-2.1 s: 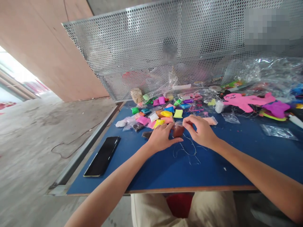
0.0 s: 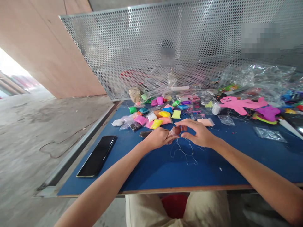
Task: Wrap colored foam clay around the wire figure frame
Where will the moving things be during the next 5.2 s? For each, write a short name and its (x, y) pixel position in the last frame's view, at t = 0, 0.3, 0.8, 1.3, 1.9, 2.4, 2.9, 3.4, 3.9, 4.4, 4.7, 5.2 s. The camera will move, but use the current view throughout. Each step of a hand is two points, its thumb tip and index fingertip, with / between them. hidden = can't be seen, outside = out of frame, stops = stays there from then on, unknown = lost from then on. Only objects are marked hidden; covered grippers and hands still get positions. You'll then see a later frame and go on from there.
clear packet of brown clay: (175, 132) (173, 134) (165, 127) (169, 130) stops
small brown clay piece: (178, 129) (191, 118) (209, 103) (173, 125) hidden hidden (164, 125) hidden hidden hidden hidden hidden
left hand: (178, 138)/(171, 144) (177, 141)/(168, 141) (168, 127)/(160, 133) (170, 121)/(173, 117) (180, 132)/(175, 148) (166, 118)/(172, 123) (173, 129)/(167, 123) (152, 114)/(158, 133) (180, 132)/(180, 134) (182, 136)/(185, 141) (184, 138)/(180, 136) (180, 135)/(177, 146)
right hand: (181, 136)/(175, 126) (176, 138)/(173, 134) (214, 101)/(209, 102) (181, 126)/(179, 120) (181, 134)/(177, 126) (183, 127)/(179, 123) (183, 126)/(179, 120) (184, 128)/(180, 123) (175, 144)/(172, 120) (180, 137)/(172, 129) (183, 138)/(170, 124) (179, 146)/(172, 128)

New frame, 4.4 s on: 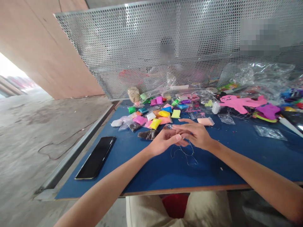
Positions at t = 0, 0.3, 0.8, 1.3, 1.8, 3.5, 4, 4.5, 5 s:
thin wire figure frame: (187, 151) (187, 151) (187, 151) (187, 151) (187, 151) (187, 151) (187, 151) (187, 151) (189, 143)
left hand: (182, 136)/(185, 141) (184, 138)/(180, 136) (180, 135)/(177, 146) (178, 130)/(183, 130) (179, 127)/(181, 132) (114, 201)/(120, 206) unknown
right hand: (180, 138)/(172, 129) (183, 138)/(169, 124) (179, 146)/(171, 128) (175, 147)/(169, 136) (179, 127)/(176, 125) unknown

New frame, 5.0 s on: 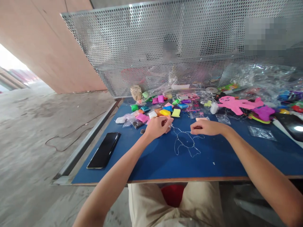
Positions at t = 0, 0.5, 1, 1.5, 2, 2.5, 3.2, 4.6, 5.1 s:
thin wire figure frame: (186, 141) (184, 112) (182, 114) (181, 114) (183, 109) (172, 109) (175, 111) (181, 112) (181, 112)
left hand: (172, 119)/(169, 126) (175, 121)/(170, 120) (172, 120)/(173, 121) (165, 114)/(169, 114) (175, 121)/(176, 118) (162, 111)/(165, 112) (168, 115)/(169, 115) (176, 122)/(177, 122) (179, 124)/(179, 124)
right hand: (192, 133)/(199, 135) (192, 116)/(195, 122) (190, 116)/(193, 122) (191, 112)/(193, 119) (195, 111)/(194, 119) (189, 115)/(185, 114) (180, 122)/(176, 116) (180, 123)/(174, 118) (178, 128)/(175, 118)

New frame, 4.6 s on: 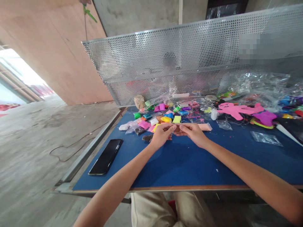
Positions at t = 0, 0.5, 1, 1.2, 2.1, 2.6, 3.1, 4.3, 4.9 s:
thin wire figure frame: (179, 117) (180, 117) (179, 114) (179, 112) (179, 112) (180, 113) (181, 112) (185, 114) (186, 115)
left hand: (176, 127)/(178, 128) (179, 129)/(180, 130) (178, 129)/(178, 129) (179, 129)/(180, 129) (180, 129)/(181, 131) (178, 127)/(179, 133) (174, 125)/(175, 133) (179, 129)/(180, 129) (181, 131)/(180, 130)
right hand: (180, 128)/(175, 123) (178, 133)/(175, 124) (181, 128)/(177, 122) (182, 126)/(177, 126) (181, 126)/(178, 128) (182, 125)/(177, 127) (181, 125)/(180, 127) (182, 125)/(181, 126) (183, 125)/(184, 128)

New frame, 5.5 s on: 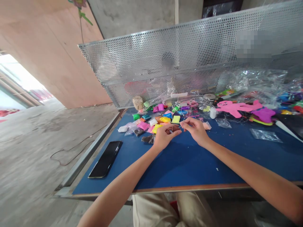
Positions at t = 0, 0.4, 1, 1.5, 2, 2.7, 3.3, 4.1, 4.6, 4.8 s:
thin wire figure frame: (185, 113) (187, 111) (190, 108) (184, 112) (182, 115) stops
small brown clay piece: (176, 129) (178, 126) (182, 123) (177, 129) (177, 132) (176, 134) (174, 132) stops
oval brown clay lump: hidden hidden hidden (164, 140) (176, 146) stops
left hand: (182, 132)/(180, 128) (180, 131)/(175, 120) (168, 130)/(171, 122) (172, 131)/(172, 122) (171, 124)/(179, 125) (179, 128)/(180, 133) (182, 134)/(180, 134) (183, 135)/(180, 133) stops
right hand: (182, 124)/(183, 127) (185, 119)/(186, 123) (189, 117)/(189, 121) (183, 122)/(184, 125) (182, 124)/(184, 128) (181, 125)/(183, 129) (181, 125)/(183, 129) (183, 122)/(184, 127) (182, 123)/(181, 124) (182, 123)/(181, 125)

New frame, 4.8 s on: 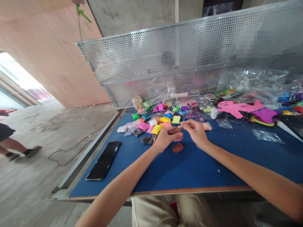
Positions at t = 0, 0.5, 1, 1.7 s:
left hand: (184, 135)/(182, 132) (179, 127)/(182, 131) (171, 124)/(181, 132) (180, 132)/(179, 127)

